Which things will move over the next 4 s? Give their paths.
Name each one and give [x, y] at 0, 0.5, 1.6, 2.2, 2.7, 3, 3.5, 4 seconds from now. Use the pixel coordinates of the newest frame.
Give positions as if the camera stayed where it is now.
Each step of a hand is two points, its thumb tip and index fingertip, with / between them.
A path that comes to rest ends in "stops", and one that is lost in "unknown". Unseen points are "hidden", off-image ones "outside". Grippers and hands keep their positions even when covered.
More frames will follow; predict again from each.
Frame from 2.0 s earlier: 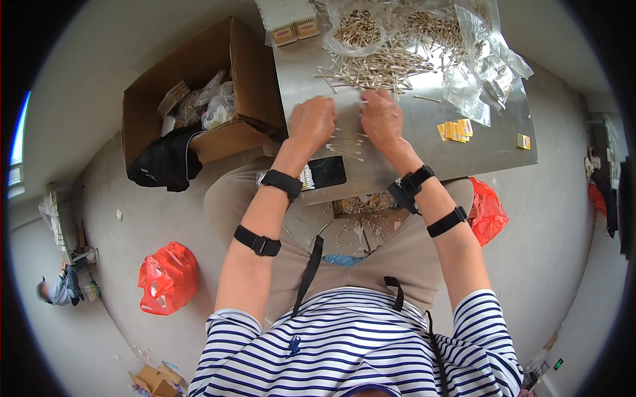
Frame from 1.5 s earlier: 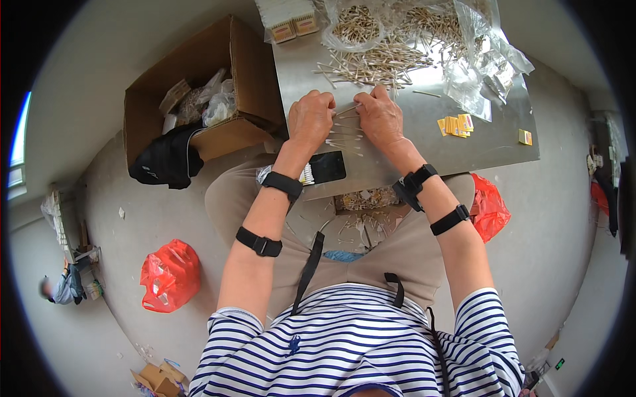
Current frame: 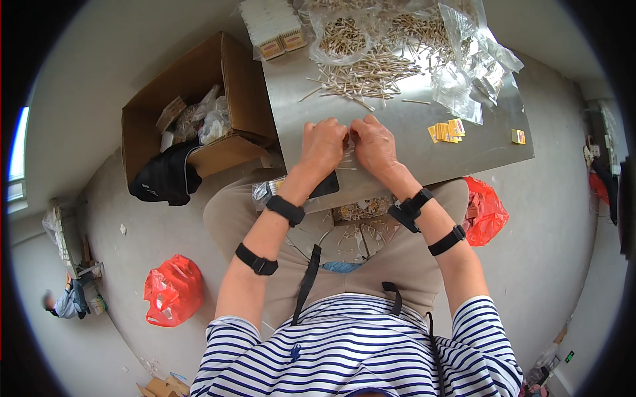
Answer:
bunch of aligned cotton swabs: [347, 159] [347, 159] [347, 159] [347, 159] [347, 159] [333, 152] [339, 164] [344, 173]
wooden cotton swab: [310, 93] [310, 93] [310, 93] [316, 93] [328, 114] hidden hidden hidden
wooden cotton swab: hidden hidden hidden hidden [347, 106] [347, 106] [340, 116] [342, 138]
left hand: [339, 139]/[340, 140] [336, 135]/[335, 133] [326, 130]/[328, 130] [303, 104]/[301, 104] [310, 115]/[311, 113] [320, 135]/[321, 132] [323, 149]/[326, 148] [332, 150]/[333, 147]
right hand: [360, 132]/[358, 130] [384, 121]/[384, 119] [351, 124]/[344, 121] [351, 122]/[344, 120] [347, 129]/[342, 129] [354, 131]/[352, 128] [352, 124]/[351, 119] [357, 140]/[350, 135]

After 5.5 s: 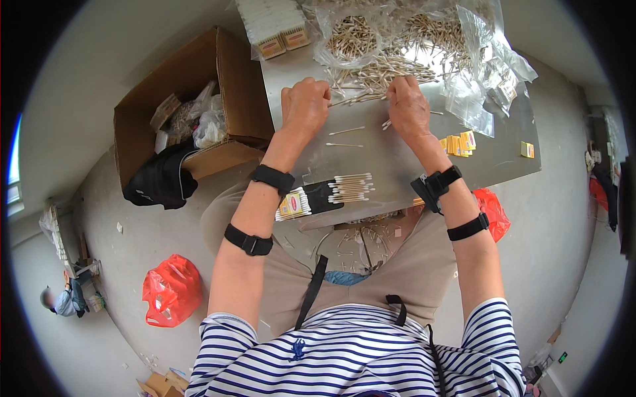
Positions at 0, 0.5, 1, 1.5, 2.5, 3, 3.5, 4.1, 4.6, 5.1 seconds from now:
wooden cotton swab: hidden hidden hidden hidden hidden [353, 89] [405, 205] [396, 219] hidden hidden
left hand: [325, 102]/[326, 102] [349, 95]/[349, 95] [317, 88]/[317, 91] [347, 94]/[346, 93] [330, 81]/[326, 83] [339, 86]/[339, 90] [365, 192]/[375, 196] [372, 232]/[372, 230] [339, 184]/[338, 179] [357, 89]/[358, 86]
right hand: [392, 93]/[392, 93] [401, 94]/[402, 93] [408, 92]/[410, 93] [390, 115]/[382, 107] [371, 114]/[362, 92] [370, 106]/[364, 88] [418, 205]/[416, 192] [407, 225]/[406, 214] [405, 178]/[405, 169] [377, 105]/[375, 95]

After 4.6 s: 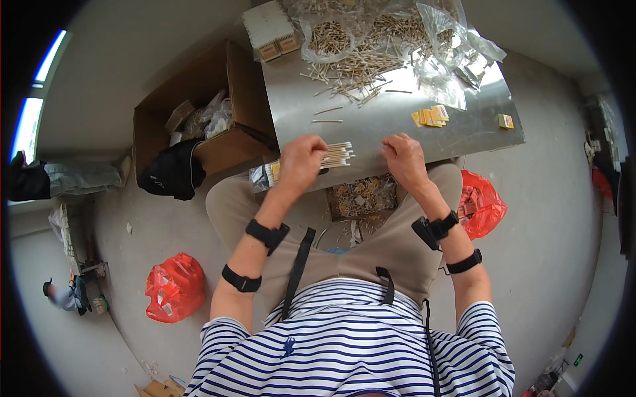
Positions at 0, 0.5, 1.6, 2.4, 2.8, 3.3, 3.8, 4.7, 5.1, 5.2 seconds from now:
wooden cotton swab: [327, 121] [327, 121] [327, 121] [327, 121] [327, 121] [327, 121] [327, 121] [330, 129] [338, 133] [338, 133]
wooden cotton swab: hidden [349, 80] hidden [379, 128] [401, 155] [408, 158] [349, 133] hidden hidden hidden
left hand: [325, 153]/[324, 149] [339, 81]/[340, 78] [354, 114]/[353, 117] [371, 119]/[372, 124] [376, 136]/[379, 143] [380, 202]/[386, 188] [333, 137]/[331, 134] [351, 172]/[329, 138] stops
right hand: [384, 149]/[384, 142] [358, 93]/[355, 85] [404, 152]/[405, 147] [378, 136]/[375, 120] [404, 144]/[401, 148] [417, 152]/[413, 149] [349, 133]/[350, 132] [340, 129]/[338, 127] [344, 119]/[345, 117] [346, 117]/[347, 114]

